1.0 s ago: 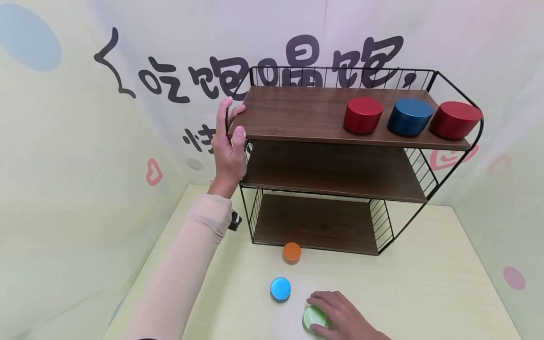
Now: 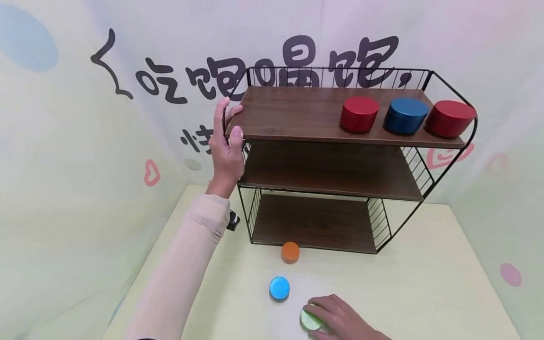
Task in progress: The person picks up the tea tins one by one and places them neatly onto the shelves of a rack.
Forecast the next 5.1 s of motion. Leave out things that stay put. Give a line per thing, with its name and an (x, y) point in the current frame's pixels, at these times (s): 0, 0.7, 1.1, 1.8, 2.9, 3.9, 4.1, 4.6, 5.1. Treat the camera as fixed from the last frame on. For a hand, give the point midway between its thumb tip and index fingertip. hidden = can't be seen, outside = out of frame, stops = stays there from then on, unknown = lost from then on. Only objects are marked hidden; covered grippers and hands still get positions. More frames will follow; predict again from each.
green round tea tin: (312, 318) (311, 319) (313, 308) (314, 275) (294, 214) (307, 143) (311, 135) (321, 117) (317, 116)
right hand: (298, 319) (299, 320) (301, 311) (301, 279) (283, 225) (294, 148) (298, 137) (307, 116) (305, 114)

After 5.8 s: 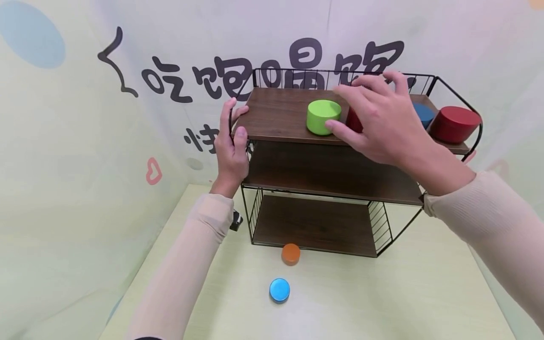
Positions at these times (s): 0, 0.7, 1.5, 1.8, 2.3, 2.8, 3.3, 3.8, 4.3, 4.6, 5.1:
blue round tea tin: (280, 290) (280, 290) (280, 290) (280, 290) (280, 290) (280, 290) (280, 290) (276, 292) (277, 282) (280, 270) (280, 235)
right hand: (324, 110) (351, 146) (320, 236) (308, 253) (286, 275) (273, 293) (270, 293) (270, 291) (272, 283) (276, 268) (278, 236)

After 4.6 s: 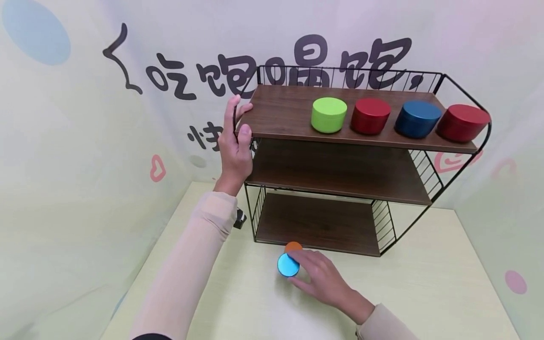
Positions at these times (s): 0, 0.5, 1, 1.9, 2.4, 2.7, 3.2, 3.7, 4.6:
blue round tea tin: (288, 265) (292, 230) (289, 216) (287, 170) (285, 134) (280, 125) (285, 111) stops
right hand: (281, 265) (284, 232) (281, 221) (280, 176) (278, 140) (273, 129) (277, 112) (280, 108) (293, 126)

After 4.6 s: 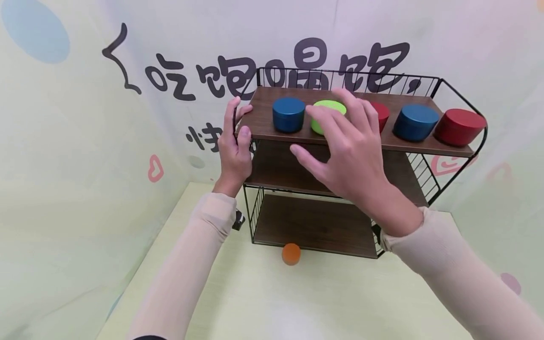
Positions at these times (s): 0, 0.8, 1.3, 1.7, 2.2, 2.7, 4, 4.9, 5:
orange round tea tin: (291, 254) (291, 254) (291, 254) (291, 254) (291, 254) (291, 254) (291, 255) (276, 257) (275, 253)
right hand: (293, 129) (284, 205) (278, 234) (280, 243) (281, 250) (281, 252) (281, 255) (269, 258) (267, 255)

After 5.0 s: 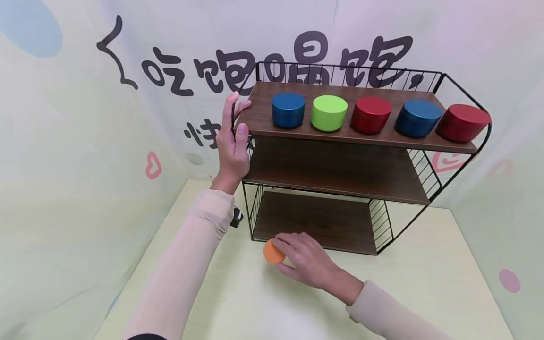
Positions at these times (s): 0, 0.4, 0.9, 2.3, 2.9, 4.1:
orange round tea tin: (275, 251) (272, 237) (269, 221) (254, 135) (250, 103) (252, 105)
right hand: (267, 253) (265, 240) (261, 225) (248, 142) (243, 107) (246, 107)

